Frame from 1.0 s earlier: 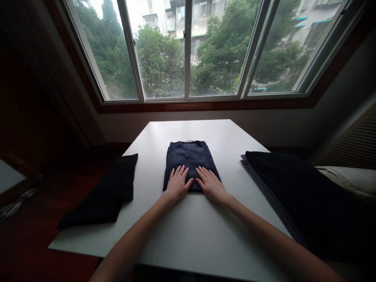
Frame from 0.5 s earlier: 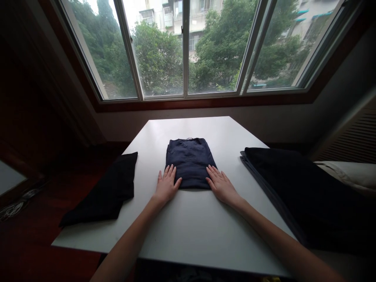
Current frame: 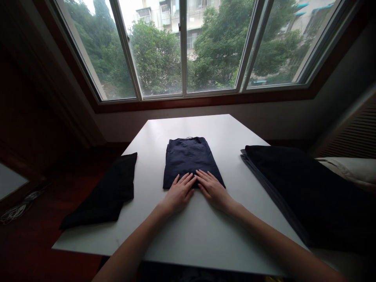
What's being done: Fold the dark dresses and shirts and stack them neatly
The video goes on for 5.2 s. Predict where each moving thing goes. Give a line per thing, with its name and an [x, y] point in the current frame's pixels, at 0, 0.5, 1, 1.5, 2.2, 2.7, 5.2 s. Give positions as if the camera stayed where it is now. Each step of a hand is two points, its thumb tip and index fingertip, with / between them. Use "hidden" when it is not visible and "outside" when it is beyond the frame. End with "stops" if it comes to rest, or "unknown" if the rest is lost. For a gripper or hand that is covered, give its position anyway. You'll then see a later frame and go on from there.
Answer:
folded navy garment: [191, 161] [191, 161] [191, 161] [191, 161] [191, 161] [191, 161] [370, 199]
left hand: [194, 190]/[199, 177] [189, 188]/[196, 187] [189, 188]/[194, 189] [189, 189]/[194, 188] [189, 189]/[194, 187] [189, 189]/[194, 188] [280, 131]/[282, 134]
right hand: [200, 185]/[192, 176] [201, 186]/[197, 187] [201, 187]/[196, 187] [201, 186]/[195, 187] [201, 186]/[195, 186] [201, 186]/[195, 186] [370, 120]/[363, 118]

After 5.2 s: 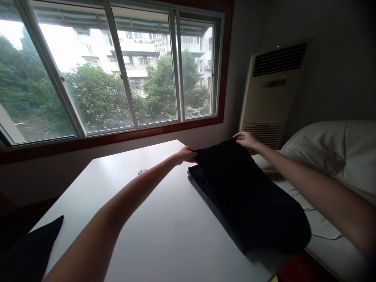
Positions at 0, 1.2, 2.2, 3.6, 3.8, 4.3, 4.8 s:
folded navy garment: [250, 192] [210, 192] [191, 188] stops
left hand: [197, 156]/[198, 158] [197, 177]/[193, 171] [147, 181]/[137, 178] [142, 187]/[142, 182] stops
right hand: [235, 140]/[233, 139] [205, 164]/[206, 164] [150, 181]/[151, 177] [148, 186]/[149, 180] [148, 186]/[149, 180] unknown

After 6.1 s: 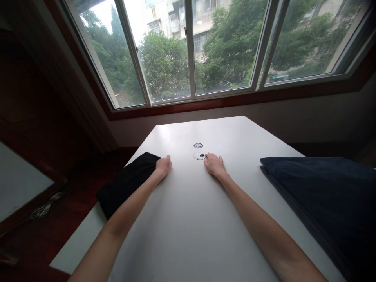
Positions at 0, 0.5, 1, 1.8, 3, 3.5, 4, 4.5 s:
black polo shirt with striped sleeve: [126, 182] [182, 175] [189, 201] [189, 206] [163, 198] [158, 199] [174, 192] [186, 199]
left hand: [169, 162]/[169, 161] [225, 198]/[223, 197] [201, 269]/[197, 266] [152, 178]/[150, 177] [127, 182]/[125, 180] [125, 185]/[123, 182] [142, 215]/[147, 207] unknown
right hand: [205, 160]/[204, 155] [217, 152]/[215, 149] [214, 155]/[212, 152] [214, 156]/[212, 153] [198, 185]/[207, 187] [194, 182]/[194, 176] [192, 156]/[190, 153] [176, 162]/[172, 162]

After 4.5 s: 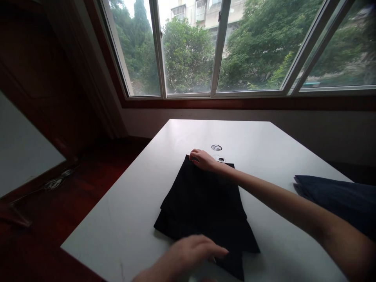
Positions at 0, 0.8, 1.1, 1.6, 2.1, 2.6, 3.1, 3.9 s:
black polo shirt with striped sleeve: [206, 208] [206, 206] [204, 213] [201, 201] [208, 188] [210, 178] [211, 184] [211, 184]
right hand: [195, 163]/[191, 162] [221, 254]/[195, 212] [220, 187]/[212, 181] [237, 181]/[222, 168] [243, 175]/[228, 169] [232, 137]/[236, 130] [219, 158]/[222, 151] [216, 183]/[213, 173]

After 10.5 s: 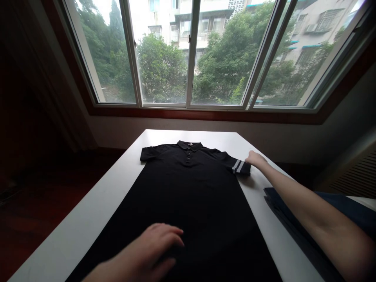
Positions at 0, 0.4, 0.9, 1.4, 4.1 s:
black polo shirt with striped sleeve: [185, 208] [188, 201] stops
left hand: [170, 237]/[180, 228] [166, 161]/[167, 157] [170, 151]/[170, 148] [168, 150]/[167, 148] outside
right hand: [243, 159]/[243, 153] [207, 154]/[204, 147] [197, 151]/[197, 148] [196, 149]/[196, 146] unknown

